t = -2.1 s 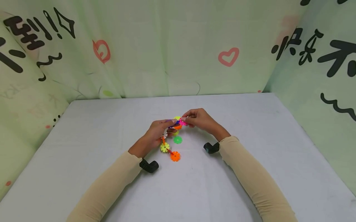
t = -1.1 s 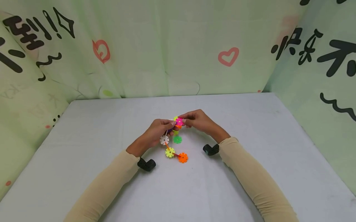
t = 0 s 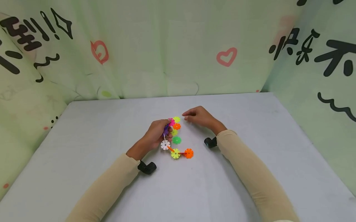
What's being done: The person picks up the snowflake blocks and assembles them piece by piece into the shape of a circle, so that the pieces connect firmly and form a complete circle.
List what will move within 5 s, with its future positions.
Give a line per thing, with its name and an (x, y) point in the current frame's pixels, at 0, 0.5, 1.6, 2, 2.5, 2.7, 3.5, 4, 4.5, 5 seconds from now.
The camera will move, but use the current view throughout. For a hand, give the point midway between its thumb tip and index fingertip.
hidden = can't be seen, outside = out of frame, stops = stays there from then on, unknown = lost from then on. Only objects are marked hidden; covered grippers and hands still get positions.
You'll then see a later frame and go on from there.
multicolored snowflake block chain: (166, 145) (163, 146) (162, 146) (164, 146) (165, 145) (165, 146) (164, 147) (164, 149) (162, 151) (163, 152)
pink snowflake block: (171, 123) (171, 124) (169, 124) (171, 124) (172, 123) (172, 124) (171, 125) (171, 126) (167, 129) (165, 131)
yellow snowflake block: (176, 120) (176, 120) (182, 122) (182, 121) (180, 120) (179, 121) (176, 124) (176, 125) (171, 124) (172, 126)
right hand: (189, 117) (182, 115) (186, 120) (189, 120) (187, 119) (186, 120) (184, 124) (183, 125) stops

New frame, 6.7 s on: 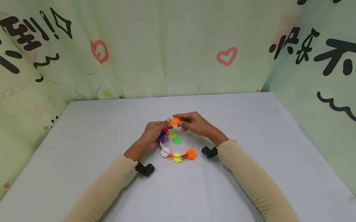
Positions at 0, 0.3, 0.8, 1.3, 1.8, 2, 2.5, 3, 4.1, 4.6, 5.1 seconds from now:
multicolored snowflake block chain: (165, 152) (165, 152) (167, 151) (168, 152) (169, 154) (169, 154) (169, 155) (169, 155) (170, 156) (168, 157) (170, 158)
pink snowflake block: (165, 130) (165, 131) (161, 130) (160, 133) (160, 134) (161, 135) (162, 136) (162, 135) (164, 136) (156, 137) (155, 143)
yellow snowflake block: (170, 125) (170, 126) (163, 125) (163, 127) (163, 128) (164, 129) (165, 129) (165, 129) (166, 129) (159, 132) (157, 137)
orange snowflake block: (176, 122) (175, 123) (168, 121) (168, 124) (168, 125) (169, 126) (170, 127) (169, 127) (170, 125) (162, 127) (159, 130)
green snowflake block: (177, 141) (177, 141) (177, 141) (176, 140) (178, 134) (178, 129) (177, 124) (176, 123) (175, 123) (169, 125) (165, 127)
left hand: (176, 122) (177, 121) (171, 119) (172, 122) (172, 123) (173, 122) (174, 123) (174, 122) (176, 122) (168, 121) (169, 122)
right hand: (182, 120) (180, 121) (181, 128) (181, 138) (183, 135) (183, 130) (182, 125) (182, 125) (181, 126) (181, 129) (176, 134)

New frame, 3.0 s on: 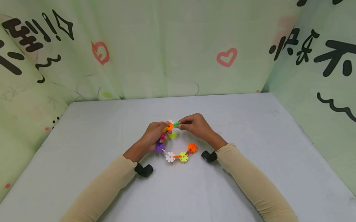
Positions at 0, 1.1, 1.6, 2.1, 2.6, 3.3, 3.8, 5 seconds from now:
pink snowflake block: (162, 136) (165, 137) (157, 138) (156, 144) (157, 146) (160, 146) (161, 145) (159, 152)
yellow snowflake block: (165, 130) (167, 130) (160, 132) (157, 137) (159, 139) (161, 139) (162, 139) (159, 145)
orange snowflake block: (170, 128) (170, 126) (163, 127) (160, 131) (162, 134) (164, 135) (165, 135) (161, 140)
green snowflake block: (177, 124) (176, 124) (169, 125) (165, 128) (167, 129) (169, 129) (171, 130) (164, 135)
yellow snowflake block: (173, 136) (173, 136) (173, 136) (173, 135) (175, 134) (175, 126) (175, 126) (169, 131)
right hand: (183, 126) (182, 126) (181, 130) (177, 135) (181, 131) (181, 123) (181, 124) (179, 119)

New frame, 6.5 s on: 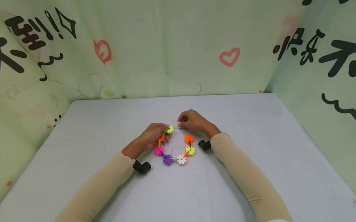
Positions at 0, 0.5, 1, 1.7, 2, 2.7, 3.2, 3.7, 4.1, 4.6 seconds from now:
multicolored snowflake block chain: (173, 158) (173, 158) (175, 158) (177, 157) (178, 156) (179, 149) (180, 146) (181, 145) (181, 146) (184, 138)
pink snowflake block: (160, 150) (159, 150) (161, 149) (164, 148) (165, 147) (166, 144) (168, 144) (170, 144) (169, 145) (173, 137)
yellow snowflake block: (160, 144) (160, 143) (162, 142) (165, 140) (165, 140) (165, 137) (166, 137) (167, 138) (168, 138) (171, 131)
orange snowflake block: (162, 139) (162, 138) (164, 137) (167, 135) (168, 134) (165, 131) (167, 132) (168, 132) (169, 133) (171, 126)
green snowflake block: (165, 133) (165, 132) (167, 131) (170, 130) (170, 129) (167, 125) (168, 125) (170, 125) (172, 127) hidden
yellow snowflake block: (170, 129) (170, 128) (171, 128) (174, 127) (175, 125) (170, 120) (171, 121) (174, 121) (175, 122) (178, 115)
white snowflake block: (179, 125) (180, 124) (179, 126) (180, 126) (181, 124) (175, 118) (177, 119) (180, 120) (181, 121) (184, 114)
left hand: (175, 127) (174, 126) (176, 125) (179, 124) (179, 122) (172, 119) (174, 118) (177, 119) (179, 120) (180, 116)
right hand: (183, 124) (185, 124) (185, 125) (187, 128) (186, 127) (199, 130) (192, 122) (193, 120) (192, 122) (195, 115)

